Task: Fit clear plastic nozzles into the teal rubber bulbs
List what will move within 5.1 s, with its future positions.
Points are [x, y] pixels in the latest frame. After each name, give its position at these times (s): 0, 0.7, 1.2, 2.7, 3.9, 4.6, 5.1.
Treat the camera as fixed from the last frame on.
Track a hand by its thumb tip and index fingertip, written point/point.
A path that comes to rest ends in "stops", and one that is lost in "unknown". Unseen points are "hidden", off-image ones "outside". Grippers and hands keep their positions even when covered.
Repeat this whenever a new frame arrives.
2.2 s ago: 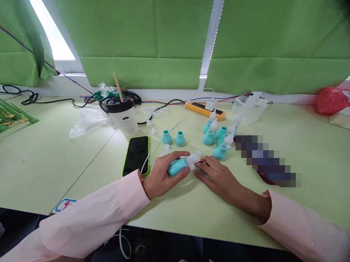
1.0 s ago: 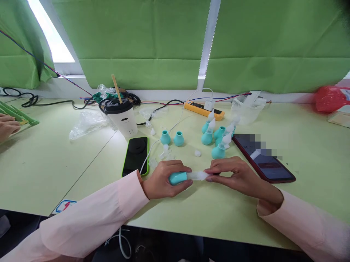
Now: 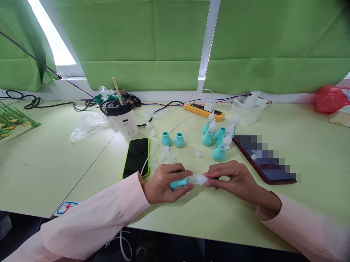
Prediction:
teal rubber bulb: [178, 183] [176, 178] [190, 143] stops
white pointed nozzle tip: [202, 179] [203, 177] [201, 137] [196, 129] stops
clear plastic nozzle collar: [170, 159] [170, 159] [170, 159] [168, 151] [192, 178] [190, 177] [194, 180]
left hand: [193, 188]/[196, 177] [193, 187]/[194, 170] [170, 150]/[174, 144] [172, 158]/[178, 144] [196, 193]/[197, 174] [196, 192]/[195, 171] [199, 192]/[198, 174]
right hand: [206, 184]/[202, 183] [210, 181]/[206, 176] [204, 136]/[204, 139] [178, 160]/[178, 165] [199, 181]/[196, 178] [199, 185]/[192, 181] [196, 186]/[193, 178]

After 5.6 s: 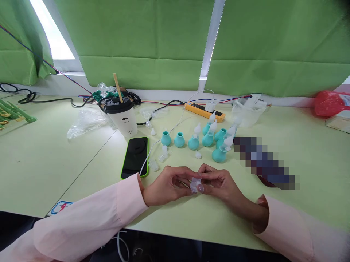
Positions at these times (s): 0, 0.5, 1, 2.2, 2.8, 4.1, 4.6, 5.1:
teal rubber bulb: [179, 140] [179, 140] [179, 140] [179, 140] [180, 149] [205, 177] stops
clear plastic nozzle collar: [196, 186] [196, 187] [177, 156] [168, 152] [164, 150] [187, 170] [186, 172] [186, 175]
left hand: [199, 195]/[203, 180] [199, 200]/[205, 183] [185, 163]/[179, 150] [170, 148]/[170, 151] [167, 149]/[165, 147] [192, 173]/[185, 168] [192, 178]/[185, 170] [194, 183]/[188, 173]
right hand: [197, 189]/[192, 185] [196, 189]/[191, 184] [204, 175]/[200, 160] [181, 147]/[173, 131] [181, 153]/[174, 142] [196, 182]/[197, 169] [193, 181]/[195, 166] [195, 182]/[192, 172]

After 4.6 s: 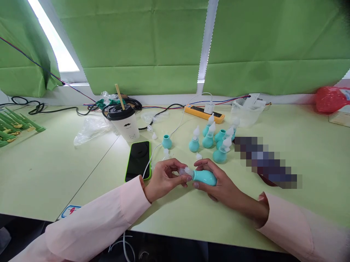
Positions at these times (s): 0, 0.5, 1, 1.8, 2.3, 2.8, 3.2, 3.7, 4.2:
teal rubber bulb: [205, 178] [205, 178] [208, 176] [208, 180] [209, 179] [211, 181] [212, 185] [214, 190] [214, 186]
white pointed nozzle tip: [177, 172] [177, 172] [177, 172] [181, 169] [187, 165] [188, 169] [188, 172] [188, 178] [188, 174]
clear plastic nozzle collar: [186, 173] [187, 176] [201, 169] [202, 171] [196, 172] [196, 175] [196, 178] [197, 183] [197, 180]
left hand: [193, 179]/[186, 171] [195, 184]/[189, 175] [167, 146]/[170, 143] [183, 174]/[184, 171] [187, 168]/[187, 165] [188, 171]/[188, 168] [187, 175]/[184, 175] [187, 180]/[185, 182] [189, 178]/[189, 175]
right hand: [194, 182]/[195, 167] [195, 183]/[193, 174] [201, 174]/[200, 167] [202, 179]/[202, 172] [199, 180]/[197, 173] [200, 182]/[198, 175] [201, 186]/[199, 176] [203, 190]/[202, 180] [202, 187]/[202, 176]

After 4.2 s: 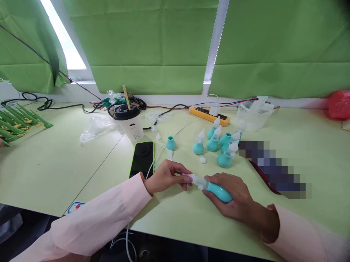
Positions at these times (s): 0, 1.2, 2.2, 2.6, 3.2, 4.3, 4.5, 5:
teal rubber bulb: [219, 192] [218, 193] [210, 199] [200, 171] [187, 157] stops
white pointed nozzle tip: [194, 179] [192, 186] [195, 184] [207, 152] [190, 146] [191, 143] stops
clear plastic nozzle collar: [201, 184] [201, 190] [203, 192] [204, 161] hidden [190, 149] stops
clear plastic nozzle collar: hidden hidden hidden hidden [173, 163] [175, 168] [183, 178] [189, 178]
left hand: [193, 182]/[193, 179] [193, 193]/[195, 188] [200, 196]/[205, 181] [174, 155]/[178, 153] [166, 154]/[175, 151] [166, 161]/[168, 161] [166, 159]/[166, 163] [165, 159]/[168, 160]
right hand: [206, 191]/[206, 181] [204, 197]/[203, 186] [203, 199]/[200, 185] [201, 167]/[202, 142] [187, 154]/[184, 138] [188, 175]/[176, 175] [192, 184]/[181, 182] [195, 180]/[190, 176]

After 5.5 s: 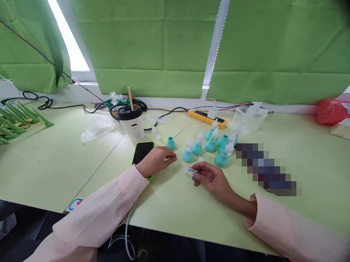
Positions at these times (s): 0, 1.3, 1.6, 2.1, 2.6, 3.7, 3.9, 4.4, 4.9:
clear plastic nozzle collar: [191, 172] [194, 171] [194, 172] [194, 172] [198, 167] [194, 175] [195, 178] [194, 177] [202, 167]
left hand: [177, 159]/[177, 160] [191, 175]/[194, 169] [190, 175]/[194, 171] [187, 180]/[190, 176] [188, 181]/[197, 167] [194, 179]/[190, 175] [194, 181]/[194, 172] [196, 182]/[200, 174] [170, 146]/[173, 144]
right hand: [194, 175]/[192, 170] [195, 176]/[192, 169] [194, 175]/[191, 170] [193, 176]/[190, 171] [197, 170]/[195, 167] [194, 183]/[190, 174] [194, 185]/[191, 180] [194, 184]/[189, 182] [200, 172]/[201, 166]

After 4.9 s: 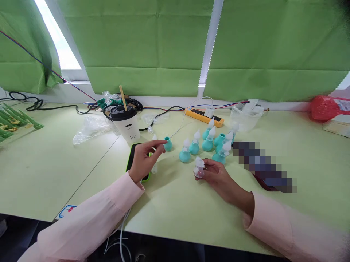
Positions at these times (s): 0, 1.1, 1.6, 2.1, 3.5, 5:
teal rubber bulb: [168, 144] [168, 144] [167, 150] [178, 177] [178, 181] [172, 163]
clear plastic nozzle collar: [199, 168] [198, 178] [201, 174] [200, 179] [196, 182] [176, 157]
left hand: [165, 148]/[169, 145] [169, 148]/[165, 131] [171, 156]/[172, 147] [189, 189]/[189, 176] [193, 191]/[189, 178] [177, 166]/[177, 157]
right hand: [197, 174]/[198, 167] [198, 183]/[197, 178] [200, 179]/[199, 172] [202, 186]/[201, 176] [195, 190]/[195, 178] [203, 170]/[195, 165]

